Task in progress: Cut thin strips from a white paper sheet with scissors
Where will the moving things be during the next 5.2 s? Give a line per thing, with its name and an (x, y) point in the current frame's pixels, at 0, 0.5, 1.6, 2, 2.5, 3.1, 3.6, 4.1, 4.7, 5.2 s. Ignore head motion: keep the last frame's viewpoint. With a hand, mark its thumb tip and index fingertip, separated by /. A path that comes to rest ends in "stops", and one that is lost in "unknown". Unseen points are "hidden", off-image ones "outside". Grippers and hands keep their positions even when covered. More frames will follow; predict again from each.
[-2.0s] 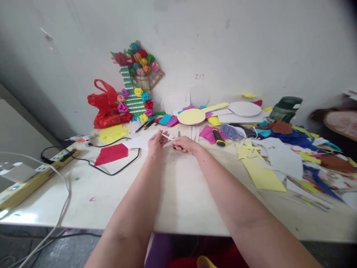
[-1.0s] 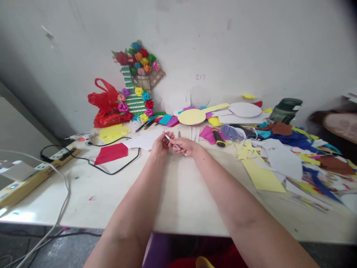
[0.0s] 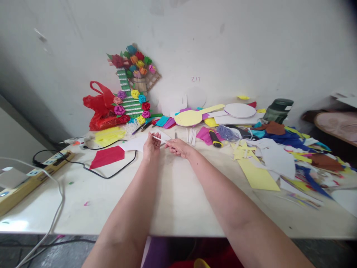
thin white paper strip: (162, 141) (165, 143) (160, 143) (161, 143) (160, 143) (160, 144) (177, 127) hidden hidden hidden
white paper sheet: (139, 142) (139, 142) (139, 142) (139, 142) (139, 142) (139, 142) (139, 142) (139, 142) (139, 142) (145, 137)
left hand: (150, 133)/(154, 134) (156, 133)/(156, 135) (149, 134)/(151, 134) (149, 135)/(150, 135) (148, 134)/(151, 134) (146, 134)/(148, 135) (146, 132)/(155, 131) (154, 133)/(159, 133) (153, 139)/(155, 138) (149, 140)/(150, 139)
right hand: (166, 141)/(166, 147) (167, 142)/(168, 147) (167, 148)/(167, 151) (168, 147)/(168, 150) (166, 147)/(167, 149) (167, 149)/(168, 151) (180, 136)/(180, 138) (188, 135)/(188, 137) (169, 145)/(167, 138) (164, 149)/(163, 142)

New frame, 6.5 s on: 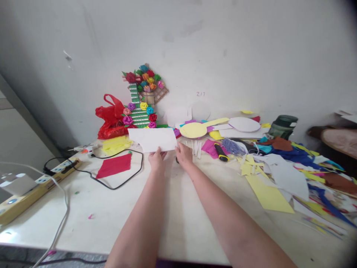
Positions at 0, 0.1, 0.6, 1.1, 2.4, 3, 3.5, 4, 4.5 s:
white paper sheet: (154, 139) (156, 137) (145, 140) (147, 139) (146, 141) (146, 141) stops
right hand: (177, 148)/(176, 143) (177, 147)/(179, 141) (185, 151)/(185, 149) (179, 159)/(180, 156) (177, 149)/(176, 152) (175, 152)/(173, 155) (172, 152)/(174, 157) (170, 153)/(172, 156) (170, 156)/(171, 156)

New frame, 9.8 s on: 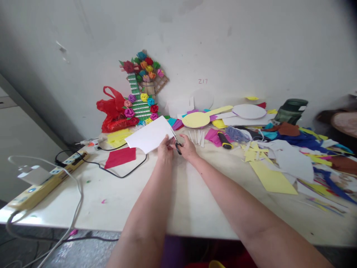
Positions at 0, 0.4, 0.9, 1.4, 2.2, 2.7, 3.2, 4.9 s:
white paper sheet: (150, 136) (151, 136) (153, 134) (154, 135) (152, 137) (154, 135) (154, 135) (158, 135)

